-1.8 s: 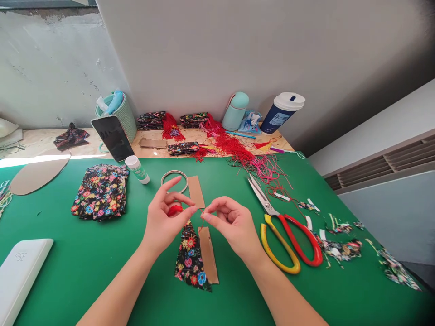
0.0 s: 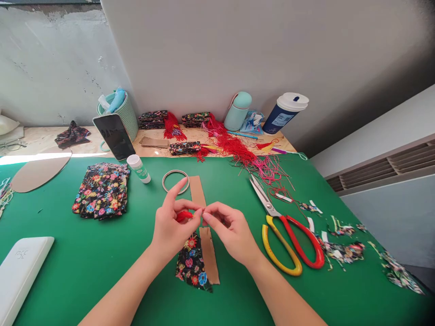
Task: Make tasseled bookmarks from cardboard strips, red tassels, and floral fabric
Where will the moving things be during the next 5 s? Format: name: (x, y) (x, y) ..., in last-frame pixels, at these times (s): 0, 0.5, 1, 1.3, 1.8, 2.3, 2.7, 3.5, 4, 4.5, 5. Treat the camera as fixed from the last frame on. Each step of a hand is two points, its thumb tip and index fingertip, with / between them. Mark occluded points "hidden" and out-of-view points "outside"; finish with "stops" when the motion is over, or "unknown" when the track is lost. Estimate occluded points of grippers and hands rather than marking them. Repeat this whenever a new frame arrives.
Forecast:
red tassel: (184, 216) (177, 213) (181, 210) (179, 210) (187, 205) (195, 209) (196, 209) (195, 211) (191, 210) (195, 212) (195, 213)
left hand: (201, 210)/(187, 180) (197, 205)/(185, 183) (197, 201)/(191, 189) (197, 207)/(191, 184) (197, 201)/(195, 200) (204, 208)/(204, 204) (204, 211)/(204, 205) (203, 212)/(204, 206) (201, 209)/(204, 209) (195, 205)/(198, 211) (194, 203)/(193, 205)
right hand: (203, 213)/(202, 221) (206, 209)/(208, 218) (206, 209)/(208, 218) (206, 209)/(209, 217) (207, 209)/(206, 216) (208, 210)/(206, 215) (208, 209)/(207, 214) (207, 208)/(205, 208) (205, 208)/(203, 211) stops

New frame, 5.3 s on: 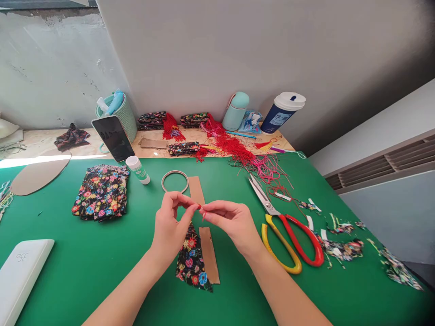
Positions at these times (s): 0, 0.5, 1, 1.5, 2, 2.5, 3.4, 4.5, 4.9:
red tassel: (200, 210) (202, 209) (203, 209) (204, 210) (204, 219) (210, 213) (211, 215) (229, 207) (229, 209)
plain cardboard strip: (196, 191) (196, 191) (196, 191) (196, 191) (196, 191) (196, 191) (196, 183) (231, 182) (231, 182)
left hand: (195, 204)/(186, 202) (196, 207)/(187, 204) (201, 210)/(191, 204) (204, 212)/(197, 201) (198, 215)/(204, 208) (190, 214)/(206, 198) (198, 200)/(201, 187) (212, 268)/(207, 223) (202, 281)/(197, 228)
right hand: (203, 215)/(203, 208) (206, 209)/(202, 209) (204, 210)/(201, 210) (207, 208)/(208, 210) (207, 209)/(207, 210) (219, 206)/(218, 208) (219, 206)/(219, 209) (228, 197)/(231, 201) (227, 199)/(229, 204)

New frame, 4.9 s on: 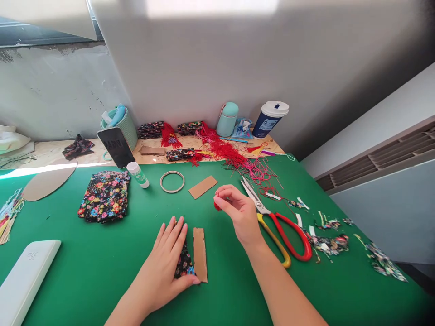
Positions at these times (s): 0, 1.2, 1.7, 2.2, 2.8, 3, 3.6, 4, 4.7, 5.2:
red tassel: (217, 206) (220, 202) (208, 208) (208, 209) (199, 224) (197, 223) (203, 221) (200, 220) (191, 229) (192, 223)
fabric-backed cardboard strip: (200, 254) hidden hidden (189, 196) (189, 193) (186, 193) (183, 187) (184, 189) (172, 204) (177, 191)
triangular floral fabric piece: (184, 262) (175, 255) stops
left hand: (196, 275)/(191, 225) (214, 209)/(215, 190) (186, 213)/(195, 208) (189, 198)/(179, 177) (183, 192)/(183, 189) (183, 194)/(186, 192) (183, 195)/(181, 190) (185, 195)/(176, 190) (175, 189)/(170, 184) (177, 192)/(172, 190)
right hand: (215, 197)/(217, 201) (221, 192)/(223, 195) (207, 203)/(208, 207) (204, 205)/(208, 211) (199, 210)/(204, 212) (199, 210)/(203, 212) (202, 206)/(205, 208) (199, 208)/(203, 210) (187, 226)/(195, 228) (191, 219)/(196, 223)

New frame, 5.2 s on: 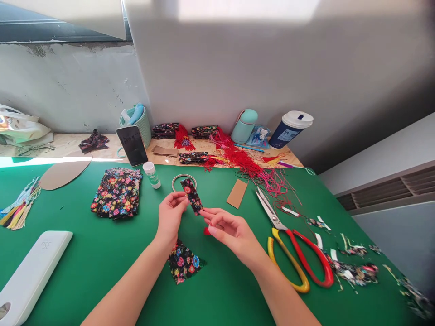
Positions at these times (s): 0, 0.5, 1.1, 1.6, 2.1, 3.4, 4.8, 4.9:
red tassel: (207, 232) hidden hidden (206, 237) (209, 247) stops
fabric-backed cardboard strip: (192, 196) (195, 191) (192, 189) (183, 188) (195, 196) (216, 211) (214, 206) (213, 206)
green and white glue stick: (152, 177) (152, 177) (152, 177) (152, 177) (152, 177) (153, 176) (214, 218) (218, 216)
white glue stick cap: (149, 168) (149, 168) (149, 168) (149, 168) (149, 168) (149, 168) (168, 196) (168, 196)
left hand: (191, 198)/(185, 194) (203, 201)/(203, 190) (197, 196)/(202, 193) (188, 192)/(190, 192) (198, 199)/(196, 197) (159, 184)/(144, 174) (172, 194)/(165, 175) (172, 193)/(165, 175)
right hand: (208, 228)/(212, 233) (207, 233)/(201, 238) (204, 236)/(200, 242) (210, 238)/(210, 243) (206, 223)/(206, 228) (218, 207)/(227, 191) (214, 218)/(219, 215) (221, 218)/(221, 212)

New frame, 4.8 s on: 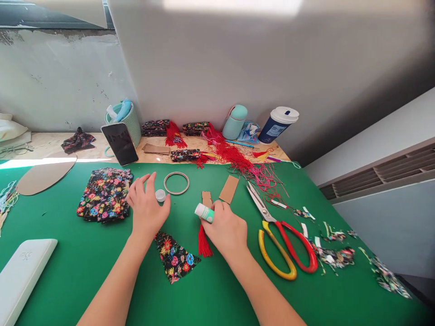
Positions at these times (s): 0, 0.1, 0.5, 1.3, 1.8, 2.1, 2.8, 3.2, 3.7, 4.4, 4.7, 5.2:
fabric-backed cardboard strip: (207, 203) (206, 203) (210, 201) (202, 208) (204, 206) (204, 206) (201, 207) stops
green and white glue stick: (208, 215) (211, 212) (229, 205) (223, 217) (225, 217) (226, 217) (227, 217) (237, 207) (237, 209) (236, 206) stops
left hand: (165, 193)/(156, 174) (164, 192)/(157, 174) (188, 201)/(185, 191) (198, 204)/(202, 208) (199, 206)/(202, 209) (199, 206)/(203, 208) (207, 219)/(199, 214) (204, 212)/(198, 213) (204, 211)/(196, 212) stops
right hand: (208, 215)/(213, 211) (214, 215)/(215, 209) (209, 208)/(215, 211) (202, 215)/(207, 215) (203, 214)/(207, 214) (202, 215)/(207, 215) (204, 217)/(212, 217) (223, 214)/(229, 197) (221, 215)/(229, 198) (222, 211)/(228, 195) stops

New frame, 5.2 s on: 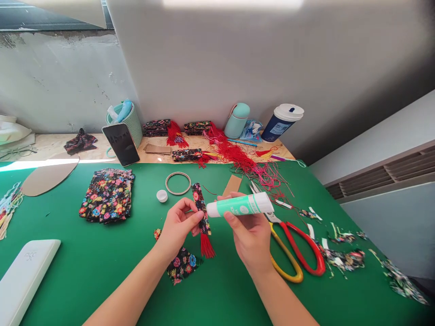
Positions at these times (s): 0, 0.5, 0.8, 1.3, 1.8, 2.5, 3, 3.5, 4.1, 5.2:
fabric-backed cardboard strip: (201, 209) (201, 208) (200, 207) (199, 207) (199, 207) (203, 211) (203, 214) (200, 215) (203, 214) (202, 218)
left hand: (204, 211)/(194, 213) (204, 209)/(195, 213) (205, 209)/(194, 213) (205, 210)/(193, 211) (205, 209)/(193, 212) (207, 212)/(196, 212) (206, 214)/(200, 214) (205, 211)/(198, 214) (210, 216)/(199, 215) (198, 204)/(198, 218)
right hand: (226, 210)/(231, 196) (225, 211)/(230, 196) (225, 211)/(230, 196) (223, 212)/(229, 197) (221, 214)/(229, 200) (222, 214)/(232, 201) (232, 206)/(242, 196) (231, 207)/(240, 196) (229, 207)/(238, 196) (227, 208)/(236, 197)

